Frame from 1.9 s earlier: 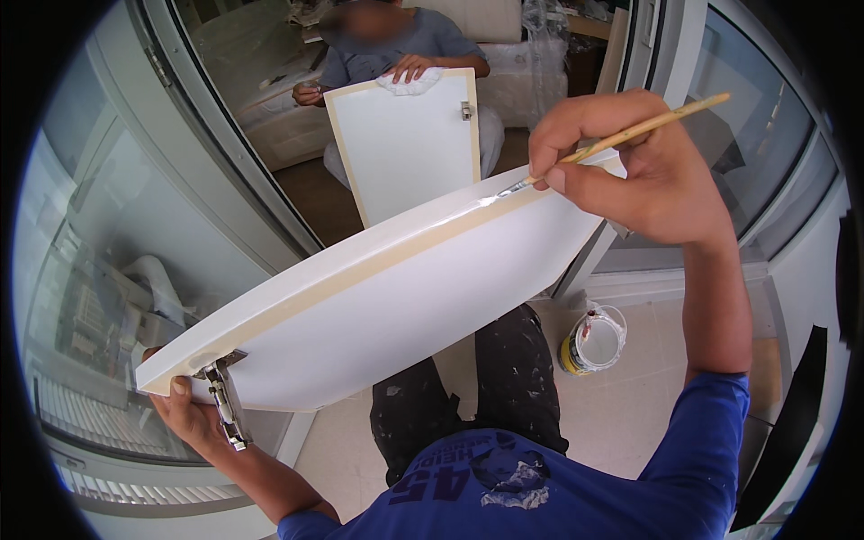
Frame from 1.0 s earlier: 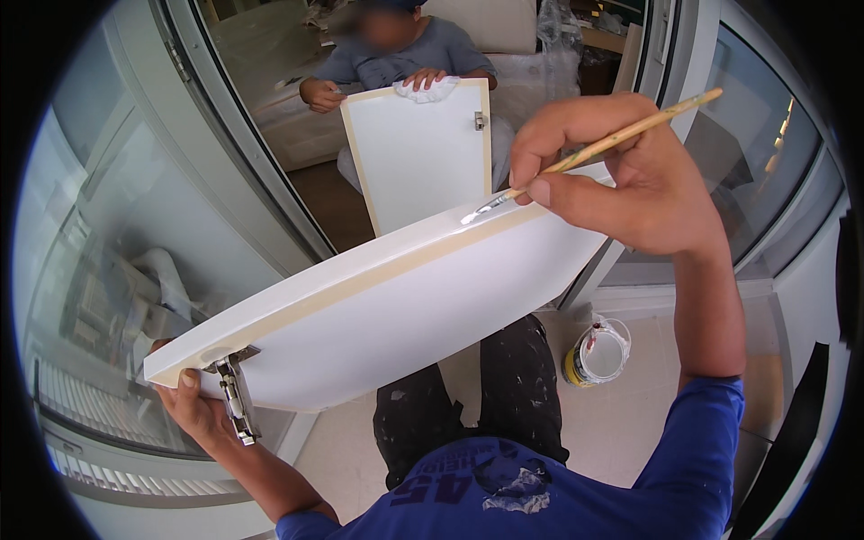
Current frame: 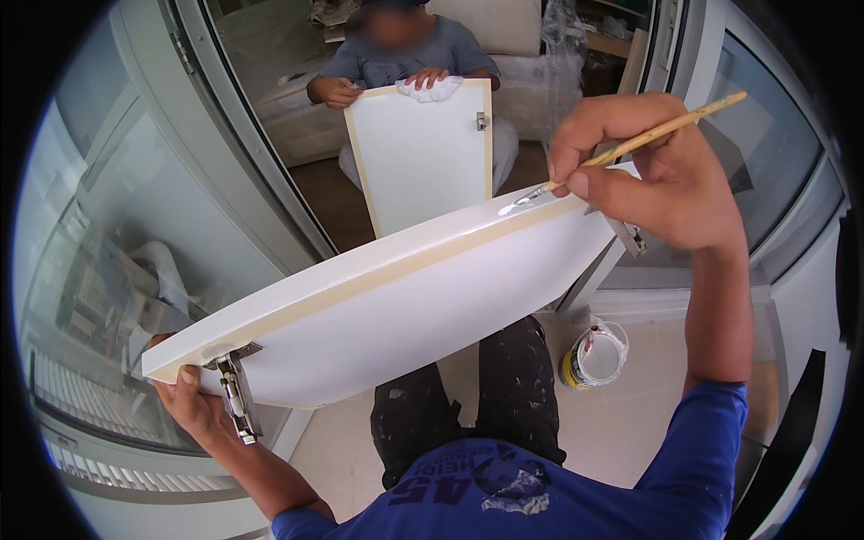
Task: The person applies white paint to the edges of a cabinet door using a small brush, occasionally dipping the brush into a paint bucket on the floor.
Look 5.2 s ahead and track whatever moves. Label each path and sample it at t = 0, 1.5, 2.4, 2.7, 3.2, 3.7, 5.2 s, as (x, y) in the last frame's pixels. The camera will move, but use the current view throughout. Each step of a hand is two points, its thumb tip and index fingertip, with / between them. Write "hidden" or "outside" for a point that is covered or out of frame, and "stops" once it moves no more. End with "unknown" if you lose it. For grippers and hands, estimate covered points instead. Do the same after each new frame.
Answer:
small wooden paintbrush: (624, 148) (630, 167) (616, 160) (629, 154) (635, 158) (633, 160) (561, 308)
right hand: (582, 188)/(572, 182) (595, 201)/(576, 194) (581, 196)/(567, 188) (598, 188)/(583, 179) (598, 194)/(580, 185) (600, 194)/(584, 186) (548, 297)/(549, 284)

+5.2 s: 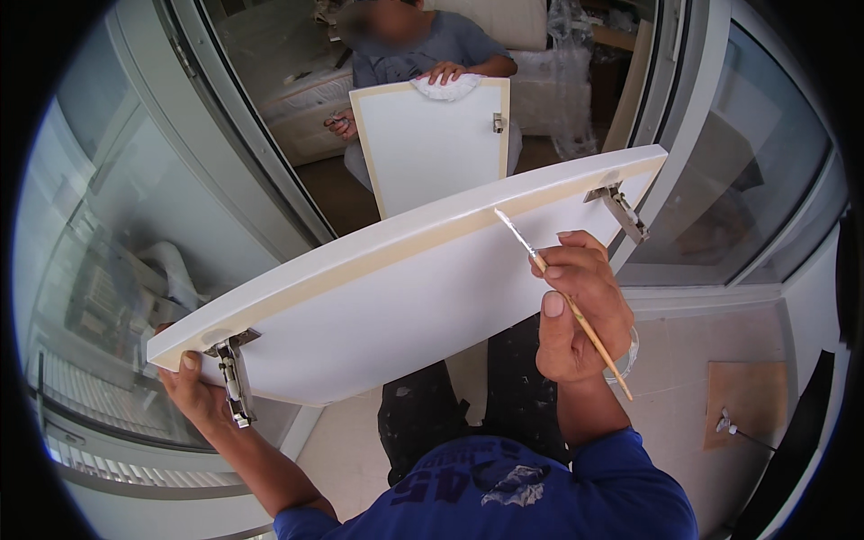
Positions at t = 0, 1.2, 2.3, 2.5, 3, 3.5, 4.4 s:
small wooden paintbrush: (563, 300) (528, 314) (583, 306) (643, 287) (729, 271) (712, 276) (682, 247)
left hand: (186, 354)/(167, 324) (183, 357)/(166, 328) (187, 357)/(170, 327) (190, 360)/(174, 329) (193, 351)/(184, 320) (183, 370)/(164, 323) (179, 345)/(160, 318)
right hand: (549, 289)/(550, 275) (517, 297)/(515, 284) (571, 289)/(575, 276) (636, 285)/(642, 253) (734, 262)/(741, 227) (701, 262)/(718, 239) (653, 220)/(687, 215)

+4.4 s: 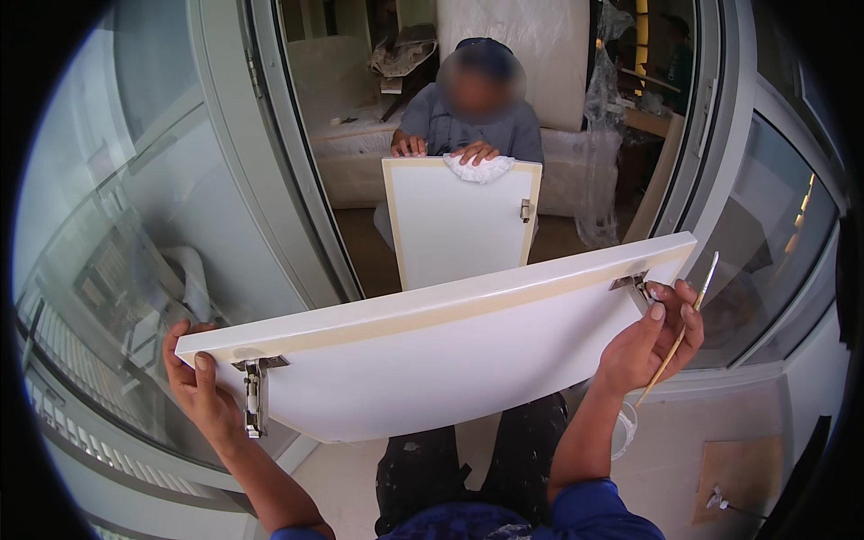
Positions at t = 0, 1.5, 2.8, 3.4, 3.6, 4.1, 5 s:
white cabinet door with hinges: (439, 354) (471, 364) (449, 363) (454, 364) (457, 366) (460, 360) (420, 375)
small wooden paintbrush: (682, 333) (672, 317) (666, 316) (666, 313) (663, 314) (668, 317) (683, 332)
left hand: (202, 354)/(184, 323) (253, 414)/(205, 421) (232, 392)/(197, 357) (213, 381)/(185, 332) (215, 381)/(188, 328) (186, 380)/(165, 310) (176, 379)/(184, 356)
right hand: (659, 309)/(689, 305) (654, 294)/(674, 286) (642, 299)/(666, 286) (643, 296)/(667, 286) (641, 299)/(664, 287) (645, 299)/(670, 291) (657, 309)/(685, 302)

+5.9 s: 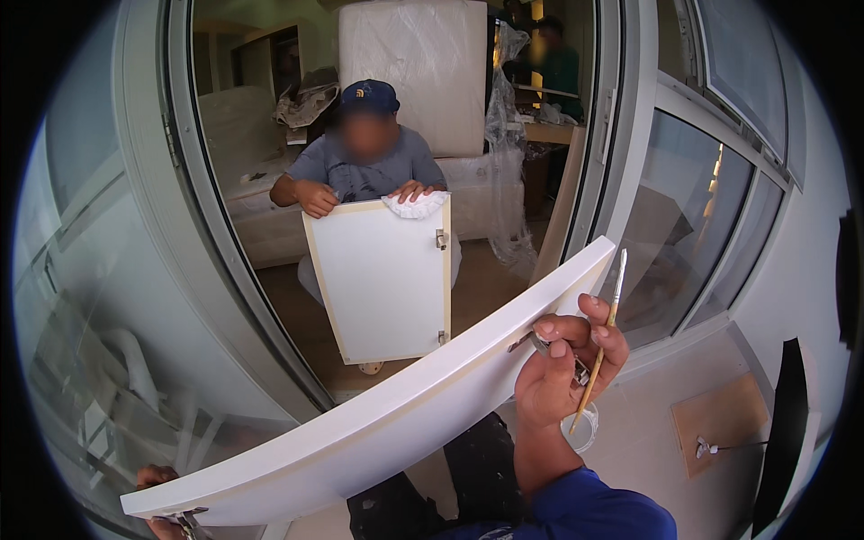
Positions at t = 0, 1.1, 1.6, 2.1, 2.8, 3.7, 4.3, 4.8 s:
white cabinet door with hinges: (391, 432) (327, 357) (319, 360) (353, 406) (328, 357) (356, 402) (371, 408) (353, 424)
small wooden paintbrush: (603, 344) (581, 429) hidden hidden (610, 438) (611, 448) (603, 376) (451, 454)
left hand: (155, 511)/(158, 476) (96, 463)/(86, 431) (88, 477)/(79, 449) (108, 499)/(111, 474) (88, 448)/(90, 421) (107, 488)/(105, 455) (159, 473)/(141, 446) (175, 482)/(152, 452)
right hand: (556, 344)/(599, 330) (579, 424)/(580, 426) (565, 428)/(564, 432) (565, 435)/(565, 437) (603, 434)/(602, 433) (615, 444)/(612, 445) (602, 385)/(611, 365) (429, 448)/(433, 439)

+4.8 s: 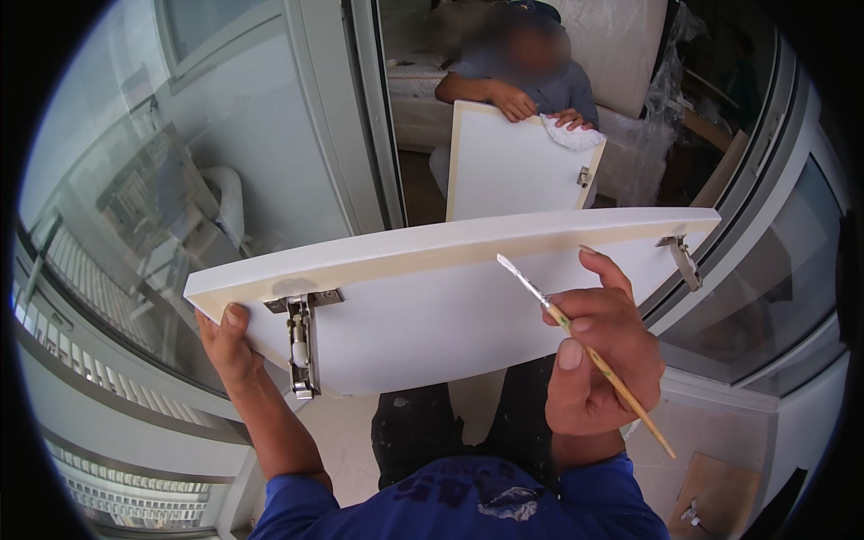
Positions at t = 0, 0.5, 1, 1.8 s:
small wooden paintbrush: (587, 351) (630, 142) (612, 130) (615, 134)
right hand: (567, 337)/(579, 326) (588, 179)/(574, 165) (572, 180)/(557, 172) (578, 177)/(562, 170)

